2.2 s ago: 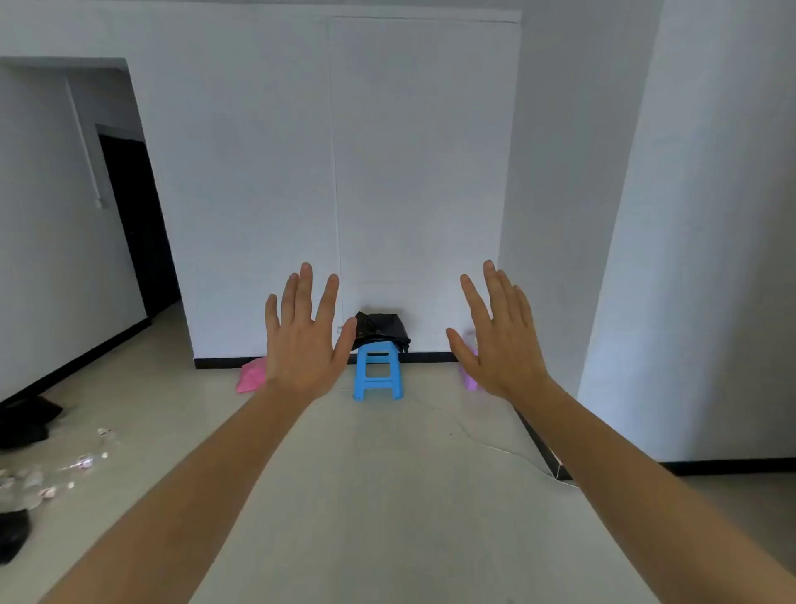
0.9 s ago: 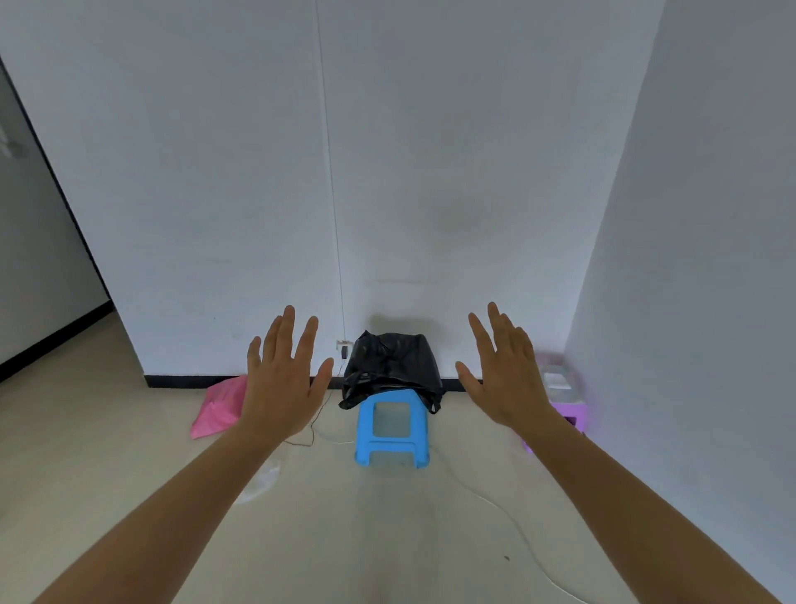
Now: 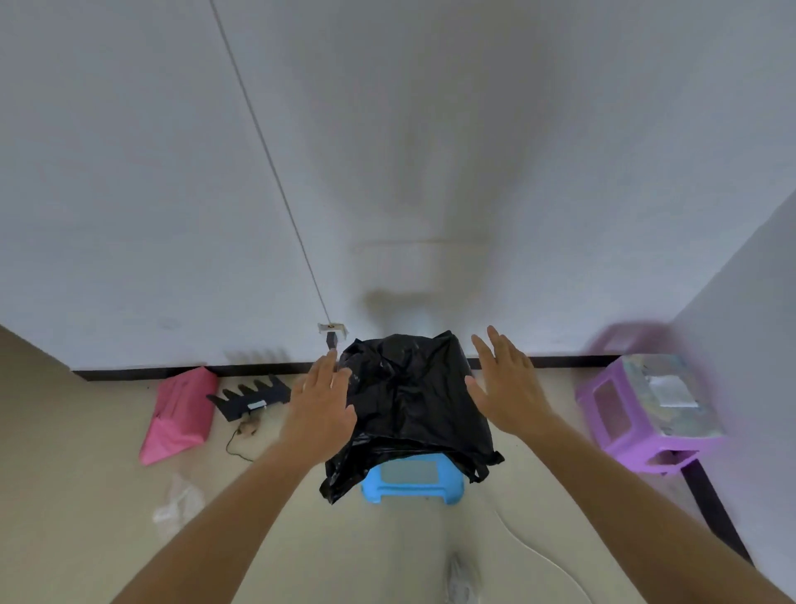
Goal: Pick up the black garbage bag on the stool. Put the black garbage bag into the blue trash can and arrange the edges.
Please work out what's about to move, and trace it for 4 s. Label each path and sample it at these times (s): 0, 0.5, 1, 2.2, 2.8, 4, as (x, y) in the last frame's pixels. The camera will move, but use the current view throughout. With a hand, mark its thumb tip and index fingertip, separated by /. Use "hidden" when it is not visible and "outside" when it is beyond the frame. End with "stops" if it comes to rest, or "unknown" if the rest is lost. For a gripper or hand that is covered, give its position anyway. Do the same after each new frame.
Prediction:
black garbage bag: (410, 399) (410, 399) (391, 378) outside hidden hidden
left hand: (354, 399)/(347, 365) (370, 443)/(372, 428) (358, 395)/(362, 381) unknown
right hand: (469, 374)/(479, 333) (434, 444)/(427, 428) (392, 420)/(412, 401) unknown

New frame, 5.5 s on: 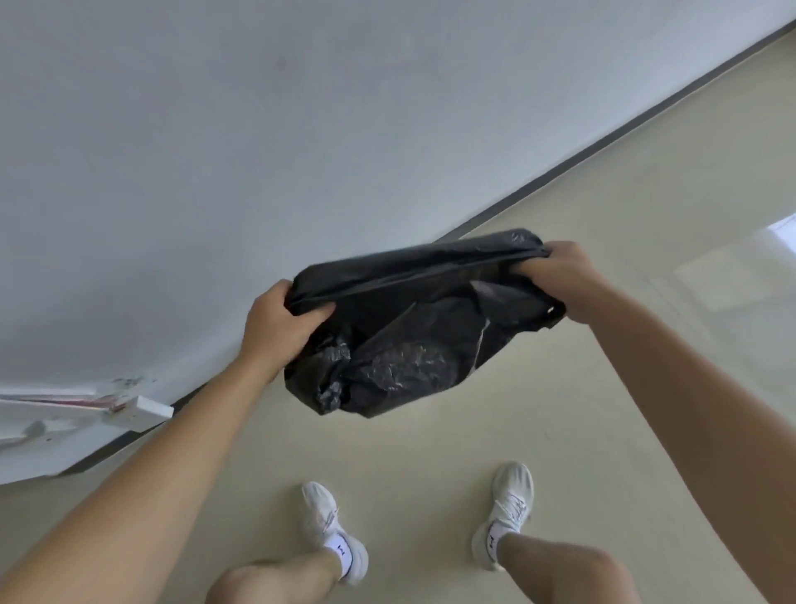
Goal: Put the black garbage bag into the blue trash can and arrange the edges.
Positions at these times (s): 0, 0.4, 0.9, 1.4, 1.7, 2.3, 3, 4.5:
black garbage bag: (410, 321) (411, 320) (397, 313) (405, 318) (416, 328) (411, 329) (416, 309) (400, 307)
blue perforated trash can: (401, 303) (401, 303) (401, 303) (401, 303) (420, 321) (422, 326) (424, 323) (411, 322)
left hand: (332, 302)/(318, 295) (367, 335)/(381, 304) (373, 308)/(384, 279) (355, 310)/(359, 298) (373, 303)/(367, 304) (395, 307)/(391, 301) (389, 301)/(388, 281) (419, 340)/(412, 332)
right hand: (510, 270)/(513, 272) (447, 304)/(440, 301) (402, 309)/(392, 303) (445, 307)/(435, 298) (441, 309)/(449, 297) (432, 304)/(418, 296) (440, 288)/(445, 277) (463, 303)/(455, 299)

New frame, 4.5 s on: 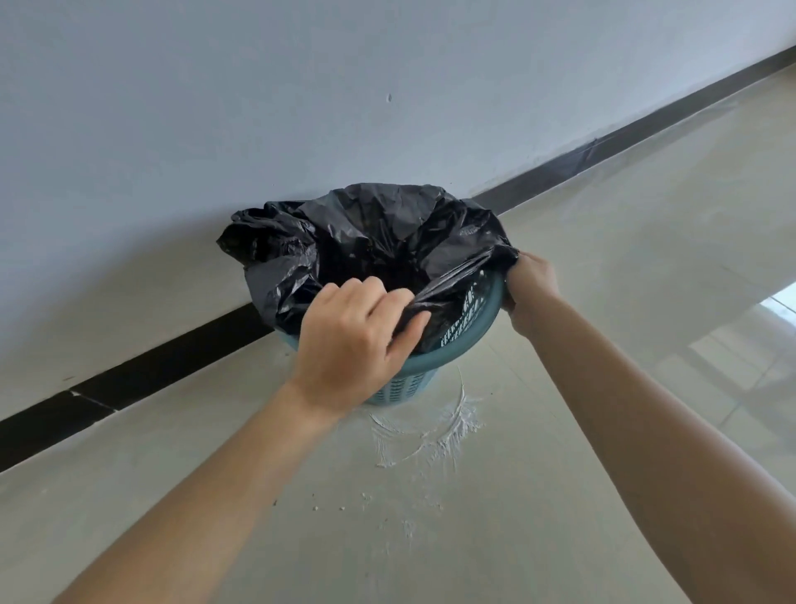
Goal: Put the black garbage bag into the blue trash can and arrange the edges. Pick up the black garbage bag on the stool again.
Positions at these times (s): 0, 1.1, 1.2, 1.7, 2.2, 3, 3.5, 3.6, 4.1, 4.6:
black garbage bag: (373, 252) (382, 282) (381, 285) (380, 269) (368, 278) (359, 294) (358, 278) (365, 264) stops
blue perforated trash can: (398, 318) (382, 308) (381, 310) (385, 324) (374, 327) stops
left hand: (419, 306)/(400, 293) (408, 409)/(426, 388) (418, 404)/(422, 393) (367, 288)/(351, 260) (310, 318)/(247, 264) (308, 300)/(247, 245) (306, 305)/(271, 255) (313, 297)/(276, 251) unknown
right hand: (500, 267)/(484, 259) (481, 313)/(478, 312) (487, 307)/(485, 309) (466, 267)/(456, 257) (472, 279)/(485, 227) (450, 276)/(481, 227) (448, 277)/(467, 235) (441, 272)/(464, 230) unknown

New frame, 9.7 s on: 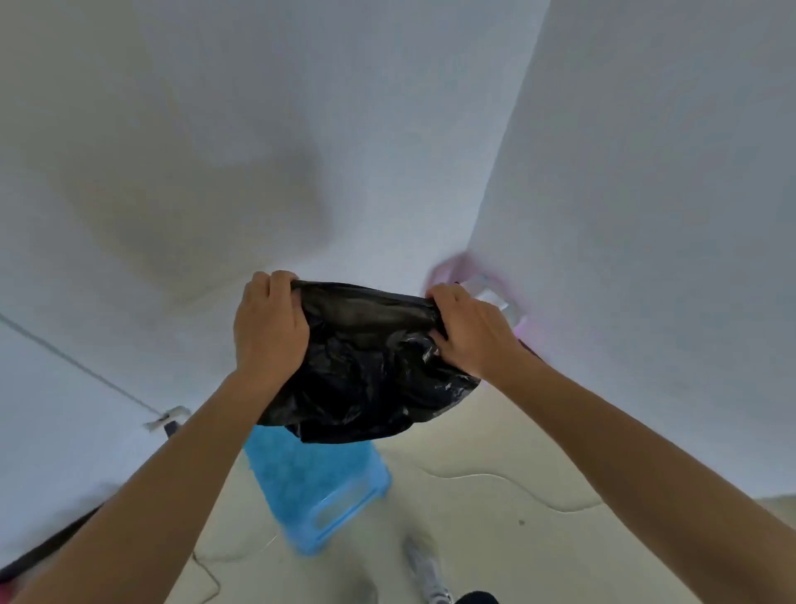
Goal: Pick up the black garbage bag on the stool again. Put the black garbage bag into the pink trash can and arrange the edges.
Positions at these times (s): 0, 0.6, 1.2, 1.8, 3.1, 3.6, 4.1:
black garbage bag: (367, 361) outside hidden hidden hidden hidden hidden
left hand: (291, 291)/(290, 286) outside unknown
right hand: (428, 331)/(434, 305) outside unknown

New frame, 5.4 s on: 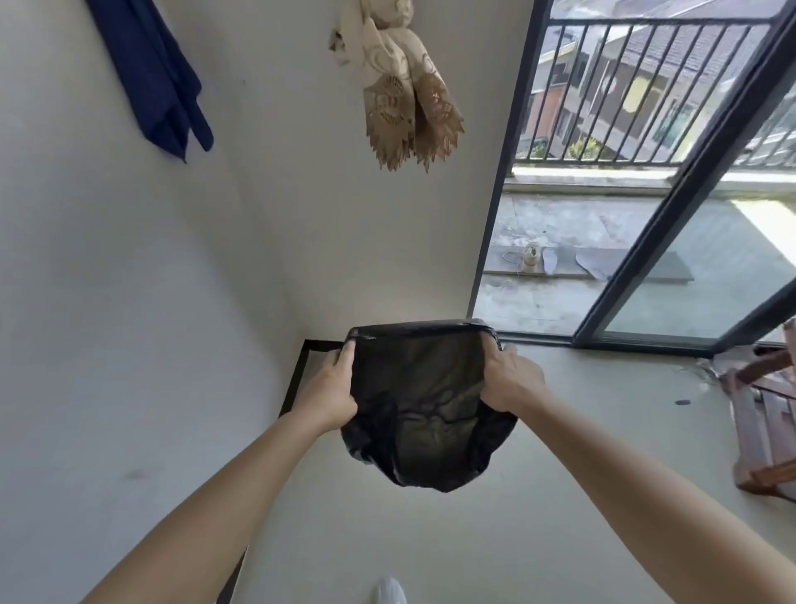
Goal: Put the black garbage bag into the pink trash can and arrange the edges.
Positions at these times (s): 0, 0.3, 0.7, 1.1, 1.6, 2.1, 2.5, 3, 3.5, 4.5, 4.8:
black garbage bag: (423, 405) (426, 323) (407, 311) (375, 327) (381, 347) (389, 351) (379, 361) (390, 355) (398, 362) stops
pink perforated trash can: (381, 344) (381, 344) (381, 344) (381, 344) (381, 344) (381, 344) (381, 344) (381, 344) (408, 367) (404, 374) (405, 367)
left hand: (344, 396)/(352, 334) (368, 338)/(370, 289) (369, 328)/(359, 293) (346, 344)/(338, 315) (366, 355)/(355, 333) (377, 346)/(362, 332) (359, 355)/(369, 344) (359, 345)/(357, 337) (372, 342)/(362, 354) (366, 354)/(366, 351) (368, 351)/(369, 348)
right hand: (490, 380)/(484, 327) (486, 320)/(479, 280) (446, 307)/(435, 286) (407, 328)/(398, 313) (410, 341)/(402, 324) (407, 343)/(395, 326) (394, 376)/(389, 371) (404, 330)/(413, 342) (400, 334)/(415, 343) (399, 341)/(413, 342) (415, 336)/(417, 336)

